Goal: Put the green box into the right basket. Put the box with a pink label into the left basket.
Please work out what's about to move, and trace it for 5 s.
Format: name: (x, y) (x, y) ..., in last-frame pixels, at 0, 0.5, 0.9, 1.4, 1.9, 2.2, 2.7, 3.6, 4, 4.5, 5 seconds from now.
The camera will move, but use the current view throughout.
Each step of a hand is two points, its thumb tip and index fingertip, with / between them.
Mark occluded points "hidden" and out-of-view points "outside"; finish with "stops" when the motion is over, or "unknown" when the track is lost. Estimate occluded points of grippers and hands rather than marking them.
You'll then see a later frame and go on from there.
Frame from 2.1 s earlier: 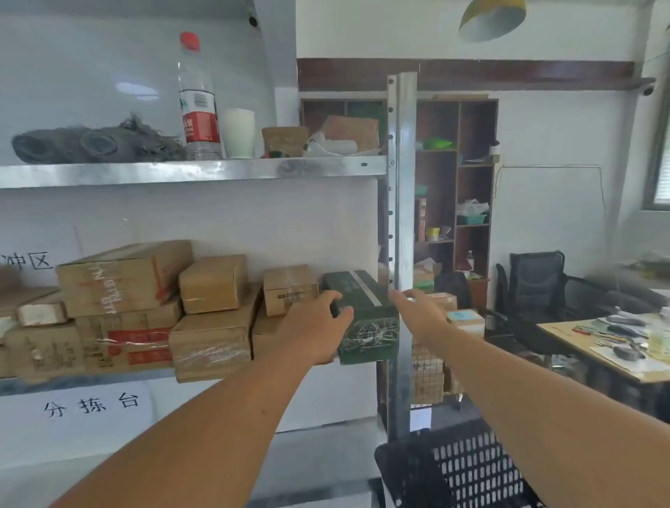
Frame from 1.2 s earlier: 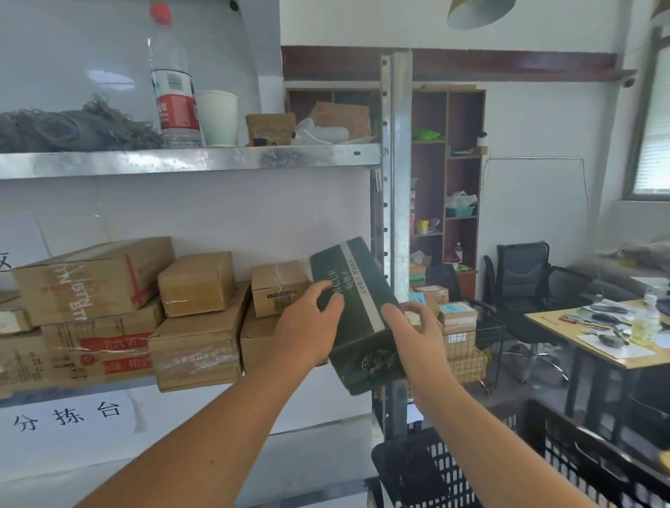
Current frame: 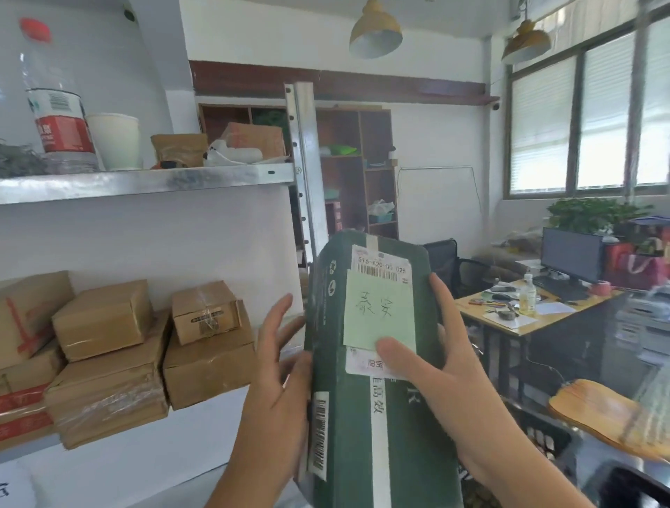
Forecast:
dark green box: (379, 367) (505, 419) outside outside outside outside outside stops
small flat cardboard box with pink label: (204, 311) (204, 311) (204, 311) (204, 311) (204, 311) (204, 311) (204, 311) (204, 311) (213, 308) (205, 287) (253, 341)
left hand: (317, 343)/(302, 298) (469, 410)/(445, 347) outside/(577, 460) outside outside outside outside (192, 370)/(187, 346) (203, 299)/(201, 296) (211, 282)/(202, 298) (262, 337)/(232, 303)
right hand: (383, 335)/(442, 262) (492, 406)/(546, 338) outside outside outside outside outside (239, 369)/(249, 331) (229, 284)/(241, 301) (225, 283)/(210, 280) (295, 343)/(291, 310)

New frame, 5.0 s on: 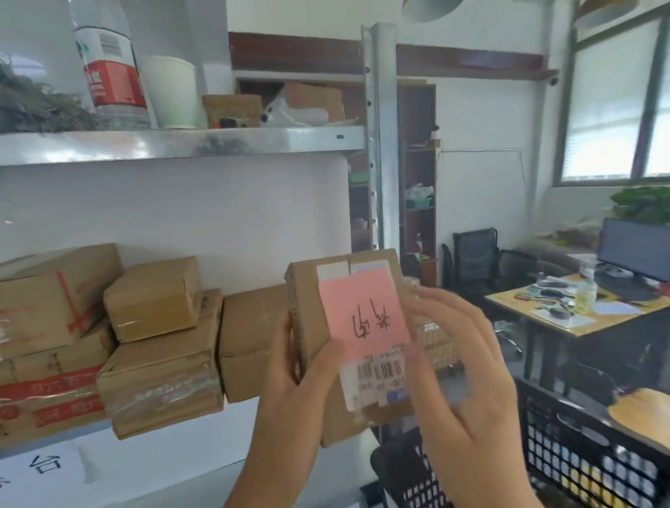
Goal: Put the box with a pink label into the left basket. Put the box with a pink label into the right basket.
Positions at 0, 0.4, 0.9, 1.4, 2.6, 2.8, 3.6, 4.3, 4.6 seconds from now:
small flat cardboard box with pink label: (354, 340) (454, 389) (561, 440) (578, 446) outside outside (563, 493) hidden hidden
left hand: (359, 335)/(313, 289) (415, 372)/(400, 312) (519, 416)/(530, 382) (517, 400)/(524, 385) (483, 415)/(490, 395) (483, 415)/(489, 396) (487, 392)/(489, 369) (384, 357)/(384, 324) (283, 318)/(278, 290)
right hand: (413, 347)/(405, 303) (479, 404)/(482, 352) (536, 471)/(565, 409) (531, 451)/(581, 433) outside outside (505, 428)/(500, 392) (382, 378)/(369, 337) (319, 322)/(314, 288)

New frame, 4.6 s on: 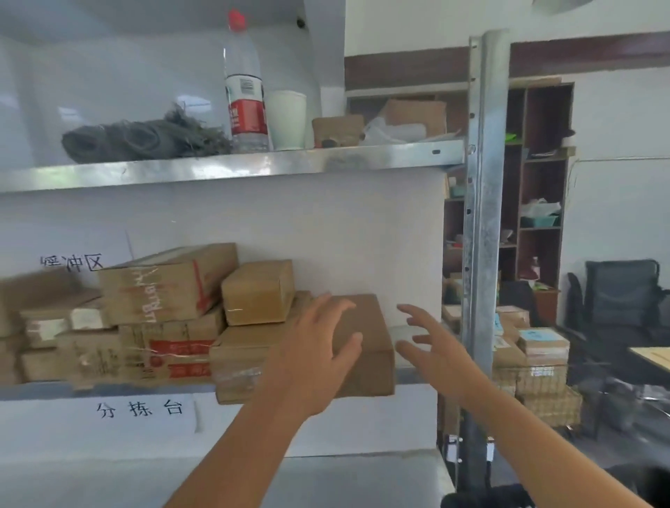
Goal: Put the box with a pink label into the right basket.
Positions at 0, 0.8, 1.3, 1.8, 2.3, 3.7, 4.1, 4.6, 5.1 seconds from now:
wide cardboard box with pink label: (361, 346) (361, 339) (399, 358) (428, 349) outside hidden hidden hidden hidden
left hand: (358, 330)/(356, 302) (376, 321)/(373, 306) (383, 325)/(328, 294) (390, 362)/(367, 293) (620, 433)/(626, 366) outside outside outside outside
right hand: (396, 340)/(395, 305) (379, 332)/(391, 315) unknown

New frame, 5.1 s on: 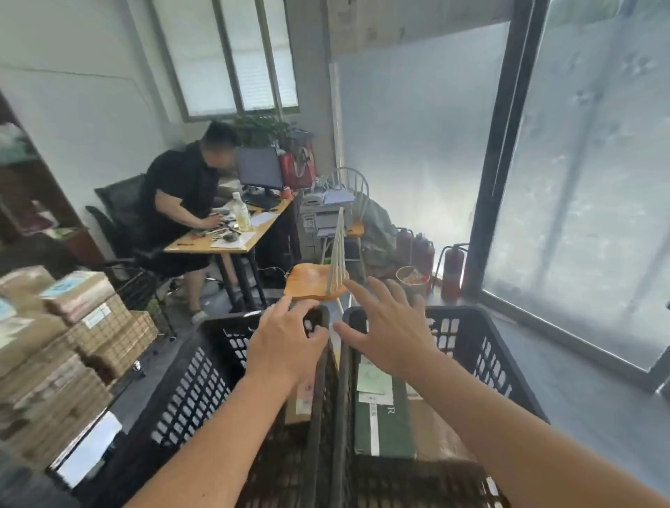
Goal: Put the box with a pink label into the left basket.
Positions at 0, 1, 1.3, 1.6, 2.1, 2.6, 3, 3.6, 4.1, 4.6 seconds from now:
small cardboard box with pink label: hidden hidden hidden hidden hidden hidden hidden (199, 370) (200, 360) (245, 372)

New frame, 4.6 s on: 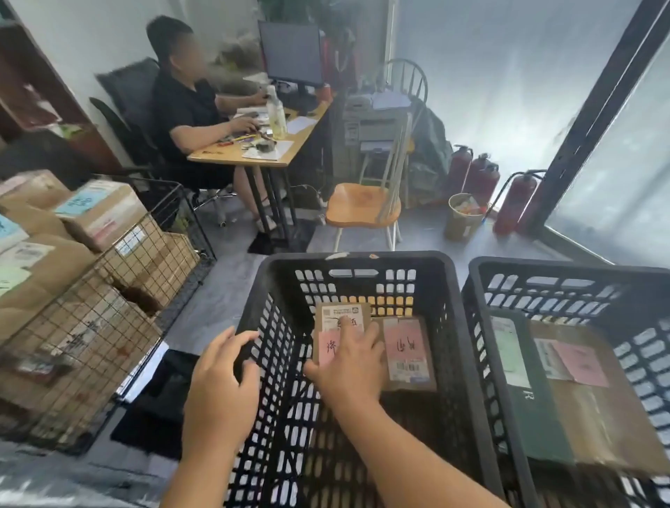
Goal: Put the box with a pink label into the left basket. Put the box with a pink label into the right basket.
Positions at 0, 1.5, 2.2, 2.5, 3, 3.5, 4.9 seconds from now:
small cardboard box with pink label: (342, 335) (360, 347) stops
left hand: (250, 361)/(260, 333) (411, 333)/(382, 255) unknown
right hand: (304, 360)/(345, 316) (454, 367)/(466, 239) unknown

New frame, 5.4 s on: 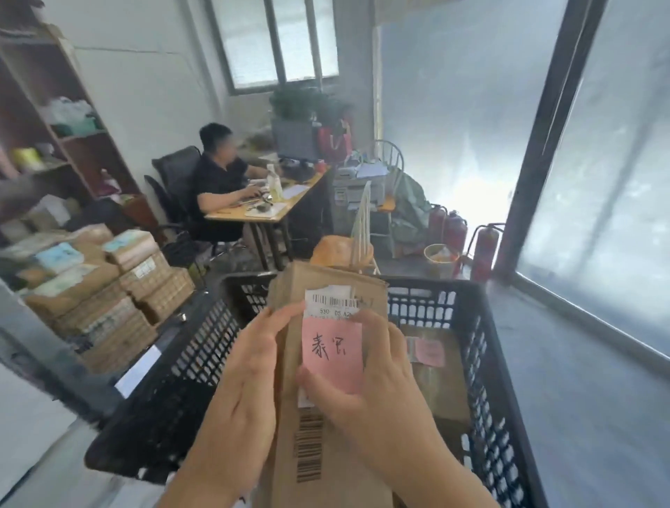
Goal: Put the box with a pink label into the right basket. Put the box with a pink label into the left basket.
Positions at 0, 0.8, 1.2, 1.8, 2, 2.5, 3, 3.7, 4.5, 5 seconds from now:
long taped cardboard box with pink label: (330, 388) (395, 399) (397, 445) (389, 443) (388, 439) (386, 433) (386, 433) hidden hidden hidden
right hand: (299, 380)/(343, 311) (381, 428)/(385, 355) (391, 505)/(360, 423) outside/(375, 455) (378, 495)/(376, 454) (339, 347)/(331, 321) (50, 456)/(26, 397) unknown

